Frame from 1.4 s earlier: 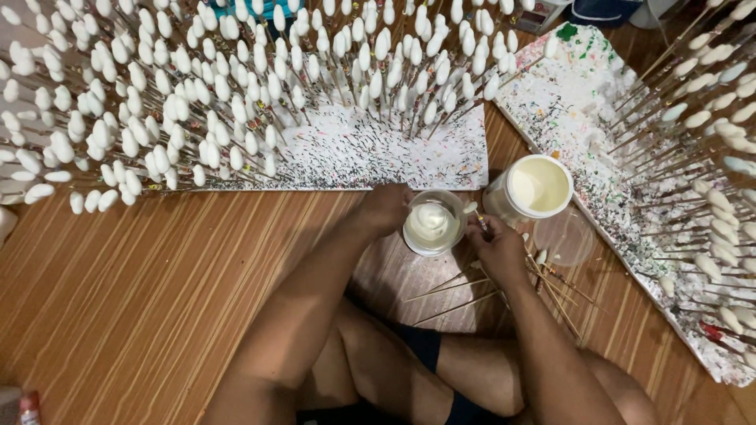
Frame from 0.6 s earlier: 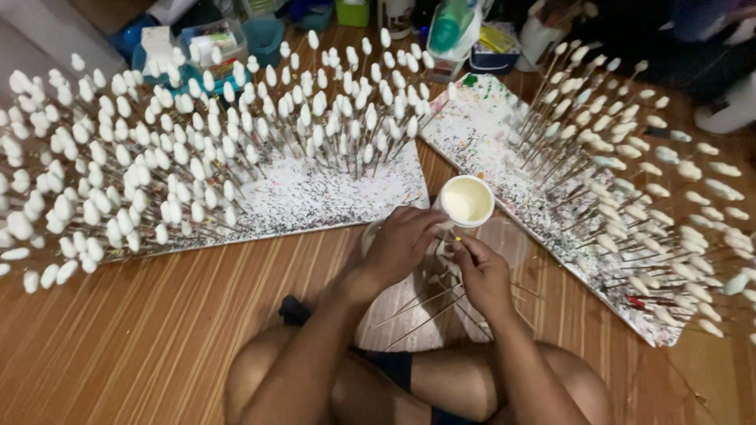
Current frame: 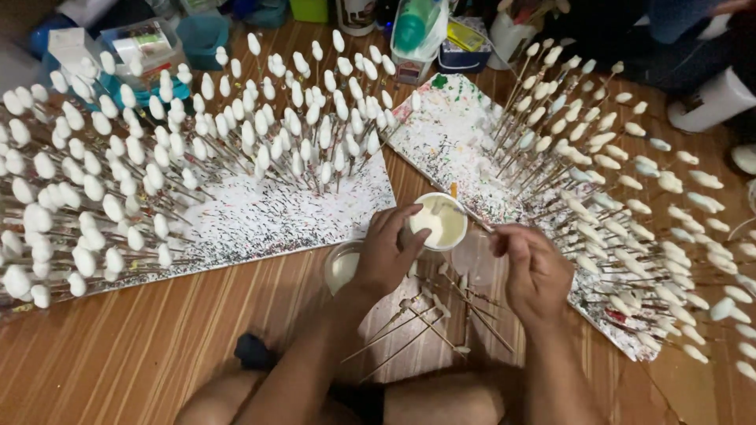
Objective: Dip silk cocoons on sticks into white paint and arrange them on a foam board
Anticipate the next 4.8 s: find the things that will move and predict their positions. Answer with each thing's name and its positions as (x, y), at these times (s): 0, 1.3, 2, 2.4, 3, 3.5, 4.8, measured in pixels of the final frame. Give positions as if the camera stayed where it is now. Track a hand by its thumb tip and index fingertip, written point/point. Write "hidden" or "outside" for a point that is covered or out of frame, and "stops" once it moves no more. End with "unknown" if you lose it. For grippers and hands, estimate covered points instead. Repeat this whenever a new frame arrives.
white paint jar: (437, 224) (434, 223) (448, 219) (444, 216) (444, 216) (445, 214) (450, 212)
silk cocoon on a stick: (468, 214) (439, 219) (452, 216) (474, 214) (478, 235) (463, 226) (484, 218)
left hand: (426, 232)/(422, 206) (423, 245)/(415, 224) (436, 242)/(430, 221) (453, 231)/(459, 227) (472, 240)/(470, 237) (432, 254)/(440, 231) (430, 264)/(438, 229)
right hand: (514, 234)/(495, 228) (457, 220)/(452, 225) (471, 218)/(467, 224) (509, 231)/(497, 228) (488, 269)/(489, 250) (471, 249)/(463, 232) (491, 239)/(484, 220)

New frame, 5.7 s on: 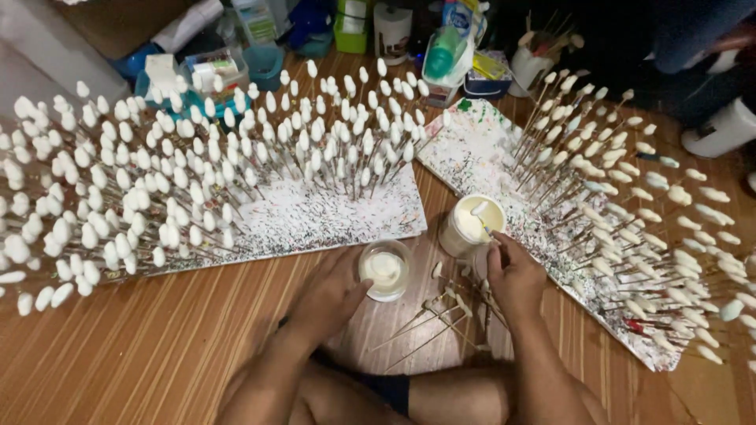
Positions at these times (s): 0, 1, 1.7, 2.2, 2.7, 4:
silk cocoon on a stick: (487, 228) (472, 277) (468, 254) (401, 277) (394, 287) (395, 287)
left hand: (368, 284)/(359, 246) (363, 259)/(355, 234) (362, 259)/(353, 235) (359, 268)/(352, 248) (358, 280)/(351, 267) (353, 284)/(346, 277)
right hand: (496, 250)/(499, 233) (461, 275)/(461, 264) (459, 276)/(453, 267) (429, 286)/(422, 279) (412, 296)/(403, 287) (418, 297)/(411, 288)

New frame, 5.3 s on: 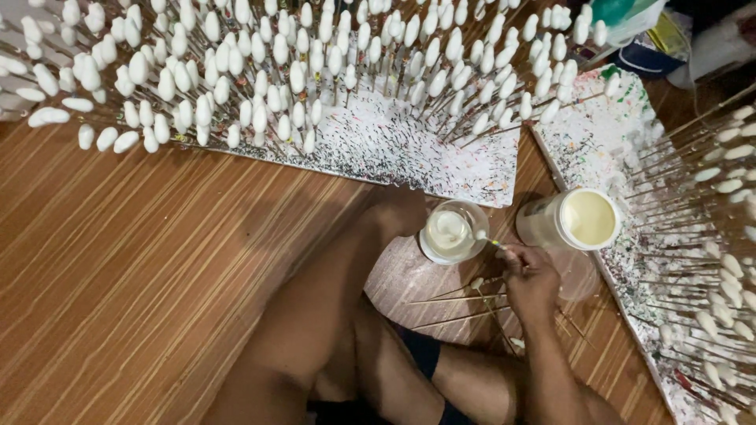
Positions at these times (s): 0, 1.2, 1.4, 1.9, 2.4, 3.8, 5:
silk cocoon on a stick: (497, 244) (509, 231) (500, 229) (587, 177) (596, 113) (569, 102) (587, 105)
left hand: (422, 220)/(412, 210) (432, 173)/(429, 157) (439, 166)/(436, 150) (443, 155)/(441, 142) (447, 151)/(447, 138) (445, 147)/(446, 133) (446, 184)/(450, 173)
right hand: (505, 256)/(505, 253) (515, 248)/(515, 235) (509, 245)/(508, 234) (559, 187)/(564, 180) (572, 119)/(575, 115) (554, 112)/(553, 106) (553, 283)/(549, 274)

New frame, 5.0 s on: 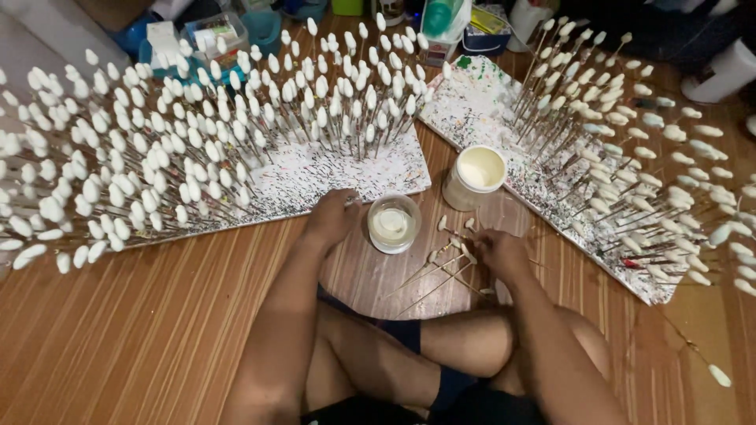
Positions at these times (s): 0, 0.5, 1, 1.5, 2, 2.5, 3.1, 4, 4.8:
silk cocoon on a stick: (480, 234) (478, 235) (497, 205) (500, 167) (491, 176) (487, 177) (489, 180) (498, 191) (508, 184)
left hand: (356, 207)/(358, 197) (368, 218)/(368, 203) (472, 188)/(483, 170) (471, 196)/(468, 169) (462, 196)/(467, 183) (459, 197)/(467, 184) (458, 197)/(465, 183) (486, 182)/(491, 194) (487, 205)/(484, 215)
right hand: (482, 248)/(477, 243) (474, 243)/(479, 237) (526, 224)/(512, 201) (526, 173)/(517, 181) (502, 176)/(500, 190) (501, 177)/(497, 189) (513, 178)/(502, 186) (520, 210)/(516, 206) (513, 206)/(510, 186)

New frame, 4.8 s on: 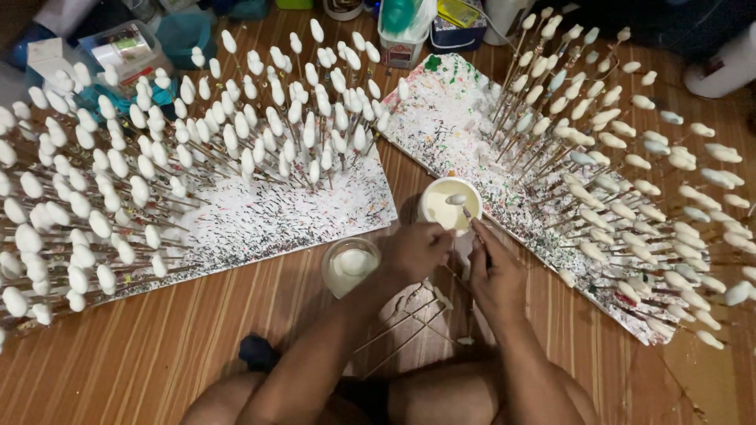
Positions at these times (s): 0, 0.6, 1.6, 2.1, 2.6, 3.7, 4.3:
silk cocoon on a stick: (470, 218) (476, 213) (470, 217) (481, 213) (487, 217) (423, 278) (436, 267)
left hand: (450, 240)/(449, 249) (433, 222)/(429, 192) (429, 221)/(424, 191) (431, 221)/(426, 192) (376, 258)/(370, 225) (319, 258)/(317, 229) (313, 260)/(310, 231)
right hand: (478, 244)/(472, 221) (488, 246)/(479, 223) (481, 252)/(473, 229) (492, 243)/(487, 224) (496, 248)/(490, 231) (429, 267)/(432, 258) (420, 273)/(428, 257)

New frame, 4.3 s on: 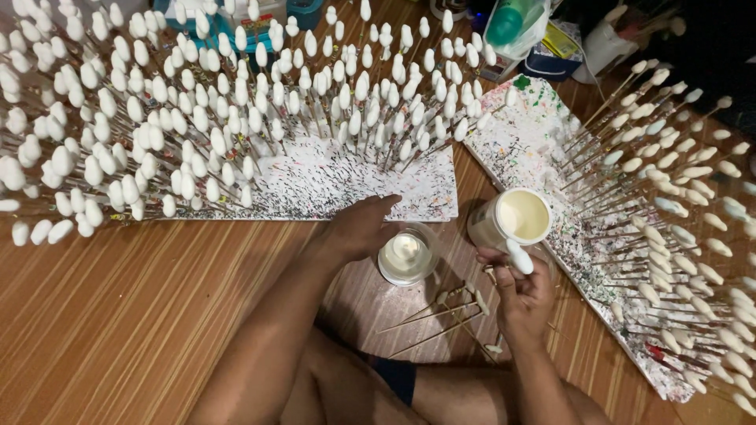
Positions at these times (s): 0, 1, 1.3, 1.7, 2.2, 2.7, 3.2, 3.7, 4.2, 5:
silk cocoon on a stick: (519, 267) (423, 266) (421, 265) (423, 264) (422, 267) (423, 266) (439, 261) (462, 255) (461, 250) (442, 253)
left hand: (397, 228)/(396, 202) (387, 239)/(383, 216) (388, 239)/(382, 219) (389, 238)/(381, 222) (390, 230)/(383, 218) (399, 211)/(384, 219) (371, 165)/(422, 208) (373, 184)/(379, 199) (375, 197)/(363, 191) (376, 194)/(363, 184)
right hand: (501, 267)/(513, 255) (435, 277)/(433, 269) (436, 277)/(433, 270) (436, 277)/(434, 268) (435, 279)/(434, 271) (434, 278)/(432, 269) (453, 273)/(450, 264) (478, 271)/(471, 259) (473, 267)/(468, 256) (454, 267)/(450, 258)

